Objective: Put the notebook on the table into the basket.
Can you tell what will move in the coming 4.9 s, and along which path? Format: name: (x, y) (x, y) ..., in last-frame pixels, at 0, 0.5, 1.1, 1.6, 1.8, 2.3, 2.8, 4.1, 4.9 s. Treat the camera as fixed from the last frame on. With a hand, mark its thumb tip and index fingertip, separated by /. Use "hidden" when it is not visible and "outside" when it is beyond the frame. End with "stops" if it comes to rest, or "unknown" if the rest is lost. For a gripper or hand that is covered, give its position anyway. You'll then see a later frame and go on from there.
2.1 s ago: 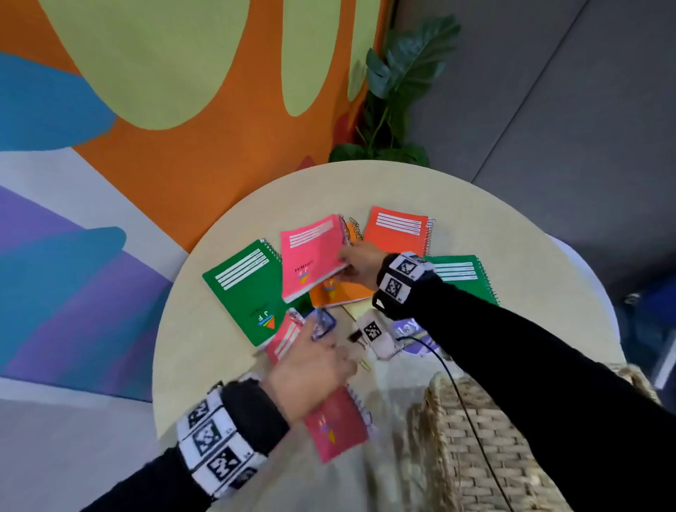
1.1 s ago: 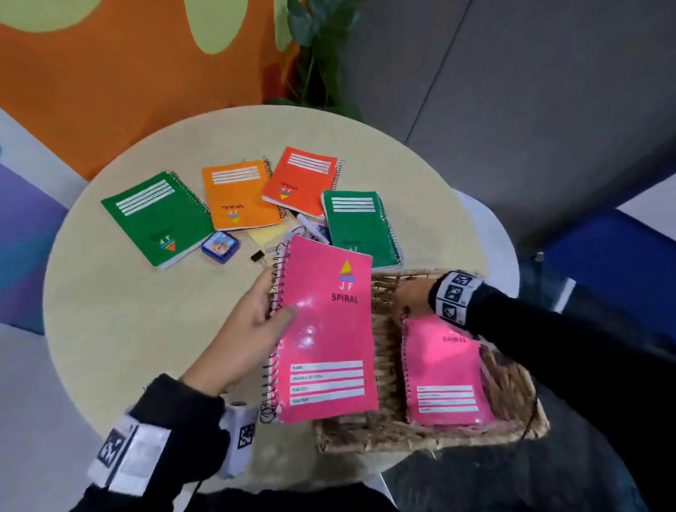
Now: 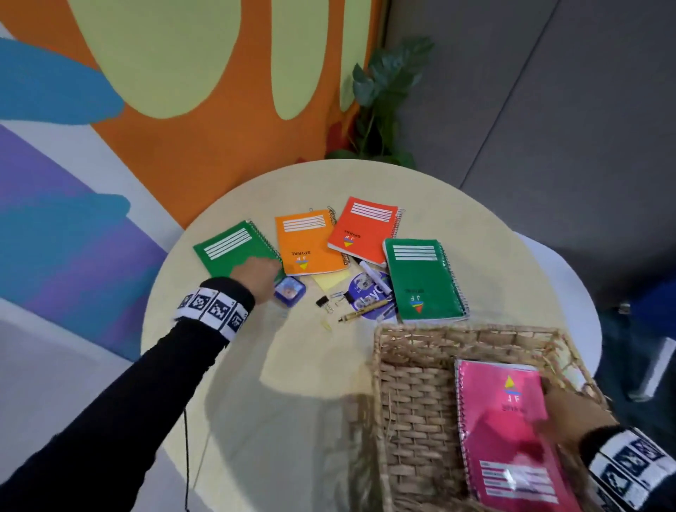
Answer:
pink spiral notebook: (510, 436) (473, 405) (473, 405) (473, 405) (473, 405) (473, 405) hidden hidden hidden
green spiral notebook: (237, 253) (239, 265) (228, 271) (237, 255) (254, 242) (337, 305) (427, 377) (496, 418) (496, 418)
red-orange spiral notebook: (364, 230) (364, 230) (365, 220) (387, 185) (458, 251) (541, 427) (511, 436) (455, 416) (455, 416)
orange spiral notebook: (311, 242) (311, 242) (311, 242) (311, 242) (311, 242) (311, 242) (311, 242) (311, 233) (301, 226)
left hand: (270, 285)/(277, 274) (246, 273)/(272, 240) (232, 228)/(240, 237) (180, 235)/(210, 231) (212, 236)/(221, 219) (308, 305)/(319, 292) (407, 364)/(413, 328) (320, 249)/(341, 234) (315, 209)/(333, 212)
right hand: (527, 416)/(541, 418) (357, 266)/(360, 268) (340, 229)/(346, 226) (422, 147)/(414, 109) (494, 199)/(473, 210) (550, 346)/(560, 362) (497, 371)/(511, 348) (486, 300)/(500, 311) (432, 276)/(439, 272)

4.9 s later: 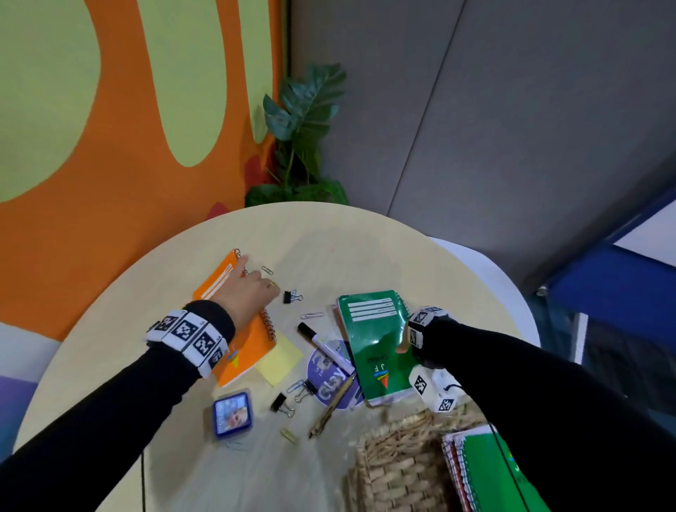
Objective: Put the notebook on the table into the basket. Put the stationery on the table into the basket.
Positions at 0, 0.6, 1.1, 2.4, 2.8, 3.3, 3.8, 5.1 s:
green spiral notebook: (380, 344) (429, 303) outside (498, 431) stops
orange spiral notebook: (237, 322) (227, 292) (286, 490) outside outside stops
small blue box with picture: (231, 414) (231, 414) (231, 414) (231, 414) (236, 411) (249, 438) (289, 480) hidden
white marker with black cap: (325, 349) (325, 349) (325, 349) (325, 349) (325, 349) (308, 339) (336, 324) outside
left hand: (251, 291)/(274, 285) (154, 303)/(166, 285) outside (285, 459)/(275, 426) (234, 430)/(230, 380) (257, 465)/(243, 417) outside/(288, 459) (423, 507)/outside
right hand: (403, 344)/(413, 343) (461, 301)/(458, 292) outside outside (462, 398)/(477, 399) (318, 352)/(321, 338) (346, 334)/(351, 342) outside

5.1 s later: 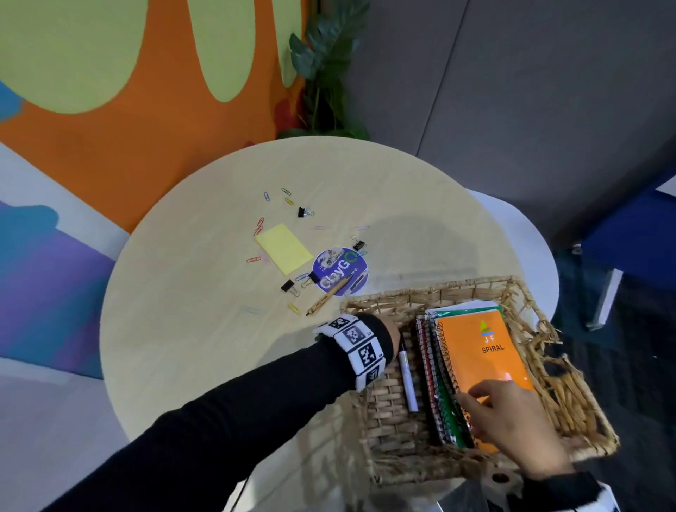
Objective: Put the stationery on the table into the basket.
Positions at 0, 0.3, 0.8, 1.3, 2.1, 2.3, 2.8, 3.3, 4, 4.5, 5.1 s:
tan pen: (327, 296) (324, 290) (318, 280) (226, 309) (287, 303) (302, 303) (385, 349) (392, 361) (400, 375) stops
yellow sticky note pad: (283, 248) (283, 248) (283, 248) (276, 245) (363, 245) (378, 309) (374, 318) (381, 317) stops
black binder clip: (287, 286) (287, 286) (287, 286) (287, 286) (287, 286) (287, 286) (287, 286) (287, 286) hidden hidden (279, 312)
black binder clip: (314, 278) (314, 278) (314, 278) (314, 278) (314, 278) (314, 278) (314, 278) (314, 278) (314, 278) (313, 277) (325, 265)
left hand: (387, 350)/(371, 355) (339, 264)/(331, 264) (311, 289)/(305, 294) (224, 329)/(218, 327) (280, 324)/(274, 321) (294, 327)/(289, 324) (380, 377)/(377, 354) (412, 367)/(410, 374) (293, 274)/(286, 270) (290, 275)/(281, 279) (295, 310)/(299, 310)
right hand: (454, 391)/(463, 396) (431, 356)/(435, 356) (336, 227)/(341, 231) (285, 254)/(301, 241) (399, 243)/(398, 248) (422, 297)/(398, 296) (415, 312)/(395, 292) (515, 330)/(512, 315) (412, 278)/(408, 271) (314, 267)/(309, 261) (320, 269)/(314, 249)

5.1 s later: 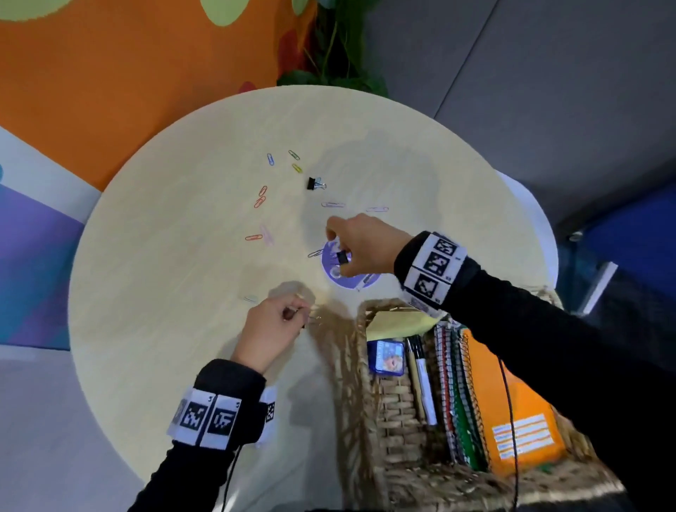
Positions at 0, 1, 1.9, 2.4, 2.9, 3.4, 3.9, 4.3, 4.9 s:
black binder clip: (289, 314) hidden (398, 435) hidden hidden hidden hidden hidden hidden
black binder clip: (342, 258) hidden (401, 396) (401, 396) (401, 396) (401, 396) hidden hidden hidden
left hand: (308, 311)/(313, 314) (410, 414)/(414, 412) (355, 315)/(355, 313) (296, 306)/(296, 304) (279, 299)/(282, 305) (291, 359)/(291, 359) (360, 354)/(369, 353) (402, 430)/(411, 439) (426, 451)/(413, 458)
right hand: (341, 268)/(335, 242) (424, 389)/(439, 387) (473, 377)/(471, 368) (331, 241)/(325, 250) (316, 270)/(327, 259) (312, 273)/(311, 277) (420, 419)/(415, 417) (427, 403)/(425, 394) (481, 434)/(474, 416)

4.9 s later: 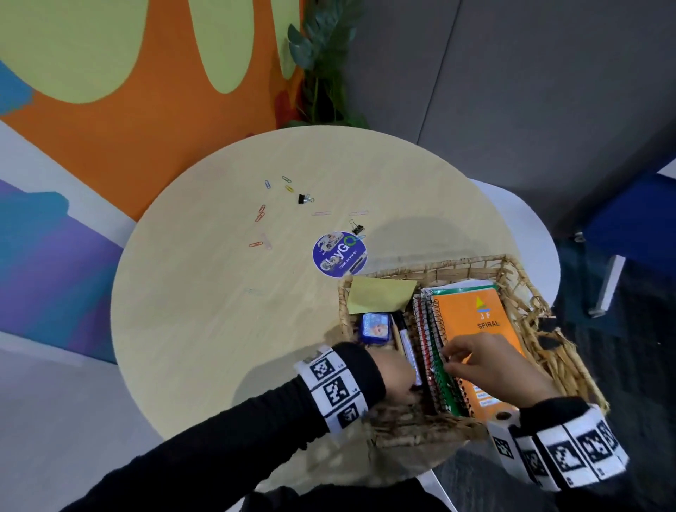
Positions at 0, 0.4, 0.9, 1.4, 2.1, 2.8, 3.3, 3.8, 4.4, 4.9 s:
left hand: (397, 384)/(387, 393) (264, 276)/(266, 275) (255, 289)/(258, 289) (249, 294)/(250, 301) (318, 273)/(327, 273) (388, 387)/(380, 393) (390, 330)/(390, 340) (264, 236)/(267, 246) (251, 251)/(258, 251) (256, 274)/(260, 283)
right hand: (443, 366)/(439, 355) (374, 263)/(370, 266) (258, 222)/(256, 229) (270, 252)/(273, 250) (392, 343)/(386, 352) (438, 339)/(426, 326) (426, 335)/(418, 330) (340, 223)/(335, 224) (263, 209)/(261, 209) (263, 220)/(263, 218)

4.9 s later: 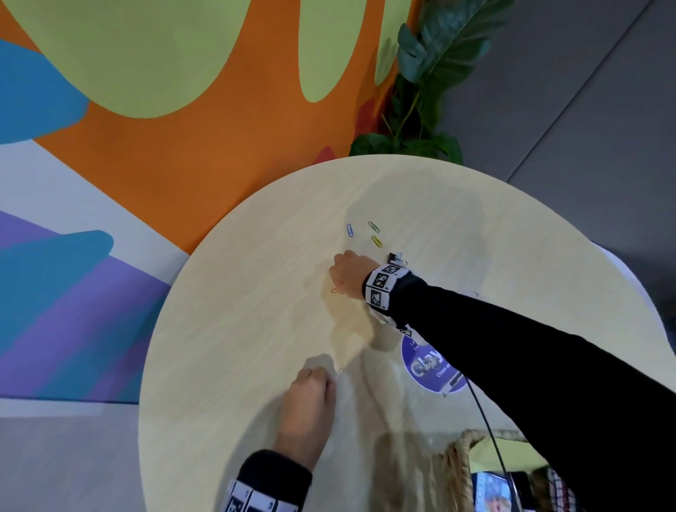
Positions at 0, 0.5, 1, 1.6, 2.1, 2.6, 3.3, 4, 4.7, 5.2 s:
black binder clip: (394, 259) (394, 259) (394, 259) (394, 259) (394, 259) (394, 260) (430, 268) (465, 402) outside outside
red paper clip: (336, 290) (336, 290) (336, 290) (336, 290) (336, 290) (344, 287) (354, 282) hidden hidden hidden
left hand: (331, 374)/(333, 386) (394, 417)/(393, 418) outside outside (411, 356)/(416, 352) (348, 259)/(335, 262) (352, 280)/(354, 286) outside outside (471, 341)/(469, 334)
right hand: (341, 282)/(339, 276) (463, 373)/(460, 378) outside outside (568, 456)/(569, 466) (400, 259)/(400, 251) (429, 276)/(422, 260) outside outside (610, 414)/(606, 415)

